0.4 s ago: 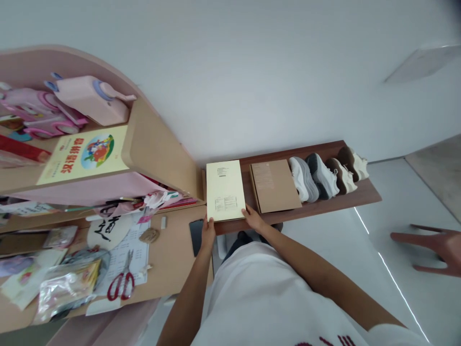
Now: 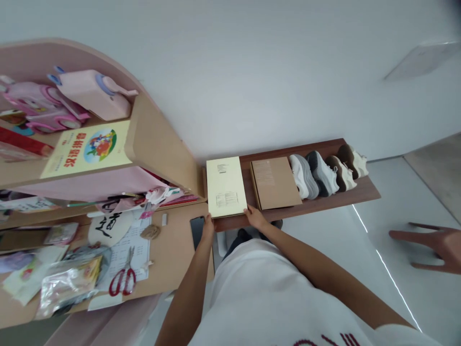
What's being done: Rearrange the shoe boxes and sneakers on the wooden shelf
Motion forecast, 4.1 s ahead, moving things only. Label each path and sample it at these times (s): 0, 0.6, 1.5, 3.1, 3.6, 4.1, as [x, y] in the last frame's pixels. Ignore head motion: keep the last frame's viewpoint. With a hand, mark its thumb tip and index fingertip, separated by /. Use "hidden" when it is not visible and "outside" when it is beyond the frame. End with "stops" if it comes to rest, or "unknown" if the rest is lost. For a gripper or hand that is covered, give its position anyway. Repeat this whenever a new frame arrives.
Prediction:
pale yellow shoe box: [226, 186] [225, 184] [223, 185] [220, 179] [220, 179] [228, 178]
right hand: [245, 209]/[242, 203] [241, 203]/[243, 195] [241, 200]/[238, 201] [226, 197]/[231, 184] [225, 194]/[228, 185] [237, 191]/[240, 182]

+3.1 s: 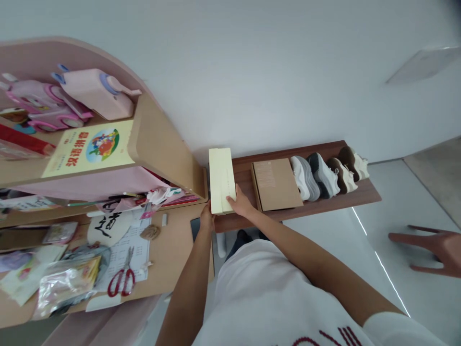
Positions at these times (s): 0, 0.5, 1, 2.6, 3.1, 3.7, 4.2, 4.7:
brown shoe box: [276, 185] [276, 185] [276, 185] [276, 185] [275, 183] [273, 184] [271, 172] [265, 164]
right hand: [227, 198]/[233, 185] [227, 195]/[229, 186] [239, 192]/[242, 183] [238, 192]/[240, 187] [270, 188]/[267, 179] [289, 197]/[292, 182] [286, 180]/[287, 174] [277, 172]/[272, 168]

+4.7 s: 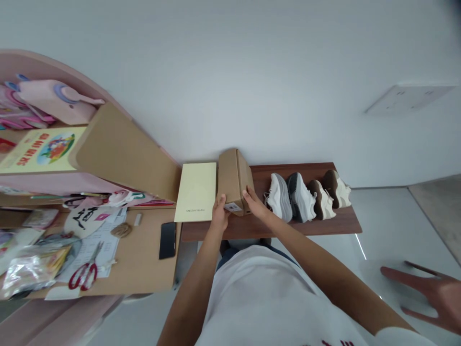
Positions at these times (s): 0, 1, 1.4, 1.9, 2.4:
brown shoe box: [235, 181] [244, 185] [242, 184] [238, 185] [237, 188]
left hand: [225, 195]/[225, 192] [227, 206]/[230, 204] [225, 210]/[224, 204] [222, 206]/[217, 199] [225, 212]/[220, 203]
right hand: [243, 192]/[245, 185] [257, 198]/[259, 187] [264, 195]/[263, 186] [259, 193]/[255, 193] [253, 197]/[253, 193]

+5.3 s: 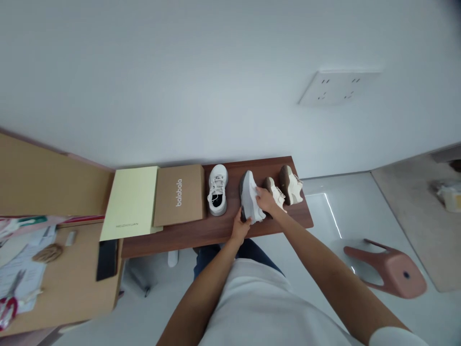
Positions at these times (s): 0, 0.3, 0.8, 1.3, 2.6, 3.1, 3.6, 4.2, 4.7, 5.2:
white sneaker with gray sole: [251, 196] [245, 193] [241, 187] stops
small cream sneaker: [275, 193] [275, 193] [275, 193] [275, 193] [273, 198] [261, 186] [260, 182] stops
small cream sneaker: [291, 185] [291, 185] [291, 185] [291, 185] [291, 185] [291, 185] [291, 185] [283, 182] [280, 178] [280, 177]
left hand: [253, 218]/[242, 208] [240, 213]/[239, 208] [236, 205]/[237, 203] [238, 209]/[236, 203] [273, 215]/[268, 207] [263, 202]/[259, 193] [260, 194]/[260, 189] [269, 191]/[270, 187] [271, 192]/[270, 188] unknown
right hand: [257, 198]/[254, 189] [249, 192]/[249, 184] [236, 191]/[233, 182] [239, 193]/[234, 189] [281, 209]/[280, 208] [267, 204]/[261, 195] [264, 201]/[258, 195] [286, 193]/[287, 192] [279, 192]/[279, 189] [282, 194]/[279, 190]

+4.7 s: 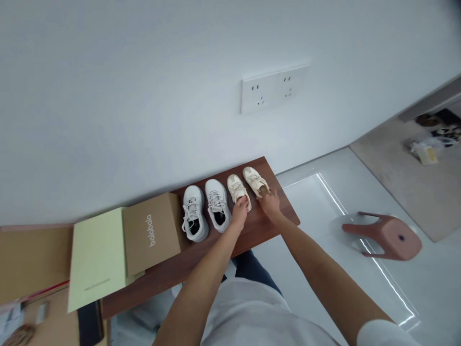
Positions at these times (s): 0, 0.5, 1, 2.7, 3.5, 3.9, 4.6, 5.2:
white sneaker with gray sole: [194, 212] [194, 212] [194, 212] [203, 217] [202, 217] [202, 217] [205, 217] [206, 224]
white sneaker with gray sole: [218, 205] [218, 205] [218, 205] [226, 205] [228, 205] [228, 205] [234, 208] [229, 217]
small cream sneaker: [238, 190] [238, 190] [237, 190] [237, 193] [251, 190] [252, 198] stops
small cream sneaker: [256, 183] [255, 183] [255, 183] [253, 185] [265, 189] [270, 191] stops
right hand: [258, 198]/[258, 195] [261, 200]/[258, 195] [260, 200]/[258, 196] [235, 217]/[237, 221] unknown

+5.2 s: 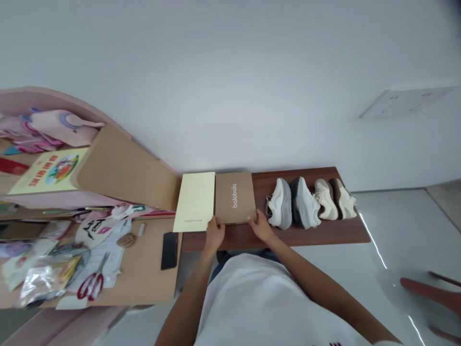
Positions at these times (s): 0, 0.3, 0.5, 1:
left hand: [221, 223]/[218, 217] [221, 218]/[226, 217] [221, 217]/[223, 214] [247, 235]/[233, 218]

